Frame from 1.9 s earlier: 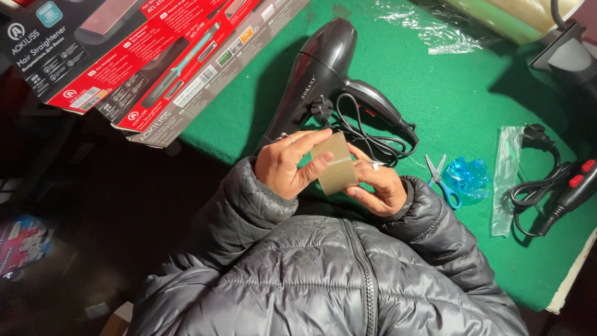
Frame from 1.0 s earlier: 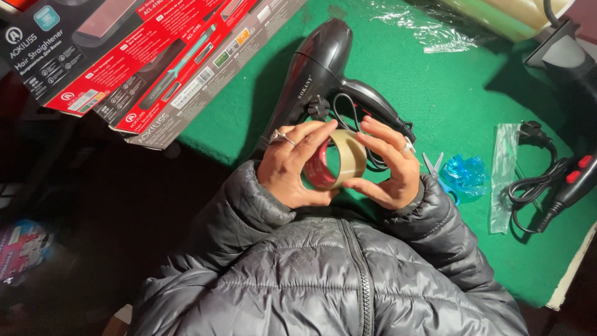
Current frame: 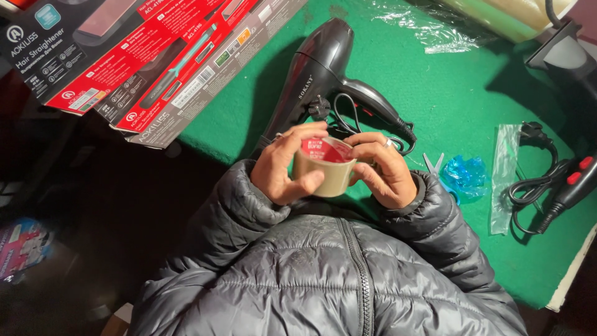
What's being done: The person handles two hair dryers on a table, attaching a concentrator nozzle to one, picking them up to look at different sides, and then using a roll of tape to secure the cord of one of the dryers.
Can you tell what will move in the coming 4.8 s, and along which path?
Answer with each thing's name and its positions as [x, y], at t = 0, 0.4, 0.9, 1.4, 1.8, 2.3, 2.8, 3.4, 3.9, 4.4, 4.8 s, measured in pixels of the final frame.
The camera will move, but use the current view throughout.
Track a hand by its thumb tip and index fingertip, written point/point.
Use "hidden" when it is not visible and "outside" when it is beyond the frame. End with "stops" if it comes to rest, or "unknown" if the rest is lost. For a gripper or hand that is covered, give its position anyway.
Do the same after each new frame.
left hand: [320, 181]/[319, 129] [337, 200]/[325, 124] [333, 190]/[316, 134] [330, 188]/[329, 134] [328, 196]/[331, 140] [329, 191]/[330, 142] [331, 192]/[328, 140] [333, 188]/[331, 145] [333, 184]/[331, 145] [333, 182]/[333, 144] [330, 171]/[335, 146]
right hand: [355, 172]/[346, 157] [361, 166]/[353, 167] [348, 168]/[362, 154] [349, 171]/[363, 161] [349, 176]/[361, 161] [351, 173]/[359, 147] [349, 172]/[366, 164] [353, 174]/[364, 157] [351, 173]/[370, 165] [351, 175]/[368, 168] [356, 175]/[364, 159]

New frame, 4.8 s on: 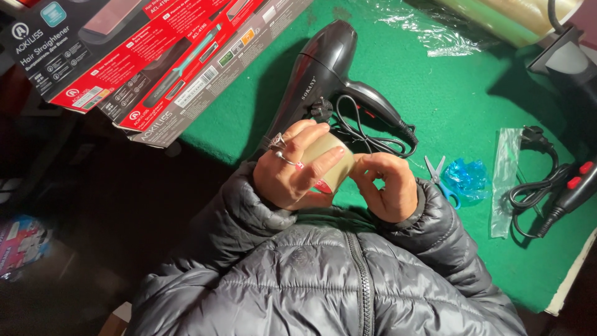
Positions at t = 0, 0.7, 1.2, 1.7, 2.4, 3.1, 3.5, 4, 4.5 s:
left hand: [334, 171]/[340, 146] [337, 182]/[340, 145] [338, 186]/[340, 147] [339, 182]/[338, 145] [337, 179]/[340, 145] [339, 182]/[341, 144] [342, 188]/[337, 137] [342, 189]/[329, 131] [345, 191]/[332, 129]
right hand: [359, 177]/[368, 161] [355, 175]/[373, 169] [358, 176]/[373, 163] [356, 172]/[369, 163] [363, 170]/[366, 156] [363, 168]/[365, 162] [361, 174]/[365, 167] [360, 174]/[367, 166] [347, 187]/[372, 163]

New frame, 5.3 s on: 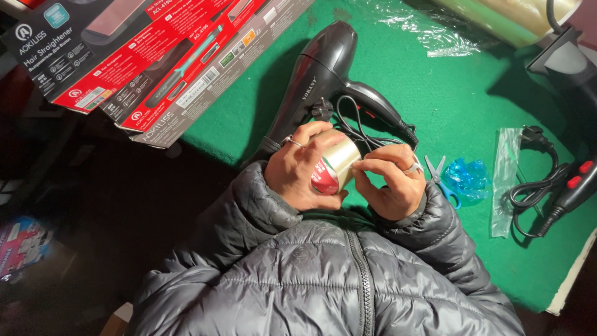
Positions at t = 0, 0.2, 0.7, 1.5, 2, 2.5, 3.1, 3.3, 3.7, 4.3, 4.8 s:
roll of clear packing tape: [334, 163] [335, 163] [339, 159] [334, 157] [341, 185] [329, 171] [311, 151] [304, 146] [276, 123] [272, 121] [328, 185]
left hand: [343, 195]/[338, 134] [344, 198]/[335, 128] [342, 192]/[337, 131] [346, 198]/[323, 126] [344, 219]/[348, 152] [346, 201]/[330, 148] [326, 165]/[297, 124] [300, 145]/[288, 116] [239, 114]/[252, 103] [221, 110]/[251, 106] [314, 179]/[322, 161]
right hand: [358, 169]/[360, 162] [357, 169]/[360, 162] [365, 163]/[368, 157] [366, 165]/[369, 160] [364, 173]/[366, 170] [355, 182]/[356, 182] [357, 193]/[348, 190] [352, 201]/[346, 196] [352, 216]/[339, 208] [371, 212]/[371, 210] [441, 158]/[463, 157]

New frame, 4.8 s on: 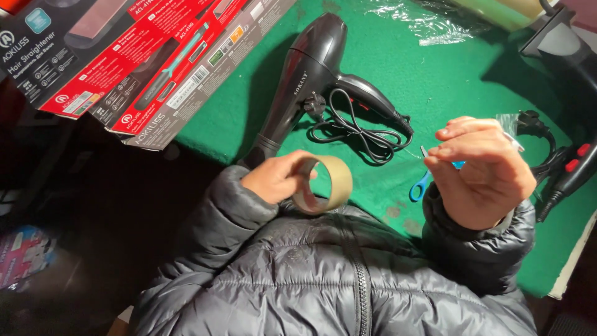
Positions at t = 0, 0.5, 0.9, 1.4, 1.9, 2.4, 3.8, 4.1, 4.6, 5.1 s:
roll of clear packing tape: [322, 183] [356, 184] [359, 154] [331, 188] [328, 190] [329, 187] stops
left hand: [309, 177]/[316, 158] [329, 186]/[333, 168] [334, 174]/[349, 139] [331, 173]/[341, 162] [326, 175]/[325, 175] [324, 181]/[321, 167] [327, 179]/[324, 163] [326, 177]/[329, 162] [324, 173]/[326, 161] [322, 178]/[319, 162]
right hand: [432, 151]/[454, 150] [404, 155]/[423, 150] [383, 166]/[391, 160] [410, 136]/[429, 133] [412, 96]/[423, 94] [382, 89]/[390, 81] [367, 104]/[373, 86] [364, 156]/[385, 85] [361, 133]/[371, 90] [359, 133]/[365, 96]

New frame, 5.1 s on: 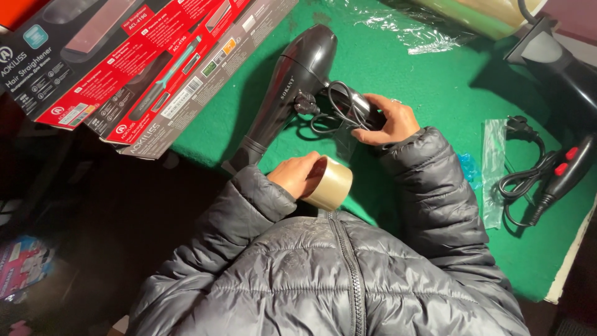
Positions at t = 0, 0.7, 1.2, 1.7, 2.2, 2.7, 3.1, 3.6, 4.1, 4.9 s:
roll of clear packing tape: [327, 184] [305, 164] [303, 151] [332, 97] [335, 97] [339, 97] [339, 97] [375, 140] [422, 139] [420, 162]
black Sokany hair dryer with cord: [297, 86] [290, 64] [258, 106] [266, 104] [297, 60] [271, 72] [262, 86] [311, 83] [349, 61] [365, 67]
left hand: [321, 178]/[318, 163] [294, 150]/[297, 142] [283, 89]/[300, 89] [312, 95]/[326, 77] [292, 112]/[295, 100] [330, 147]/[331, 132] [330, 147]/[321, 126] [346, 171]/[342, 163] [363, 168]/[362, 152] [376, 154]/[357, 133]
right hand: [356, 133]/[362, 97] [355, 132]/[357, 94] [342, 166]/[336, 117] [339, 163]/[341, 119] [349, 142]/[356, 105] [327, 155]/[346, 114] [320, 174]/[340, 128] [396, 135]/[365, 91] [448, 155]/[421, 108] [427, 183]/[438, 127]

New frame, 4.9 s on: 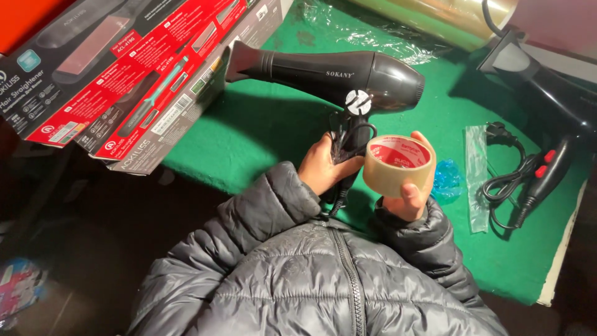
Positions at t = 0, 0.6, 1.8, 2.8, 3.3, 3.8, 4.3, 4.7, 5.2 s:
roll of clear packing tape: [399, 166] [390, 161] [365, 153] [341, 143] [322, 128] [316, 130] [314, 134] [254, 107] [284, 121]
black Sokany hair dryer with cord: [347, 81] [344, 97] [346, 100] [350, 100] [353, 108] [352, 109] [355, 109] [385, 102] [383, 102]
left hand: [362, 161]/[344, 143] [346, 163]/[326, 136] [355, 182]/[346, 131] [328, 143]/[326, 123] [302, 121]/[308, 112] [295, 131]/[300, 106] [295, 138]/[296, 112] [250, 110]/[243, 94] [271, 130]/[265, 102]
right hand: [410, 187]/[418, 135] [415, 169]/[405, 141] [367, 173]/[410, 133] [370, 140]/[341, 138] [375, 141]/[346, 141] [350, 153]/[341, 155] [350, 160]/[332, 158] [366, 164]/[359, 141] [366, 160]/[360, 140]

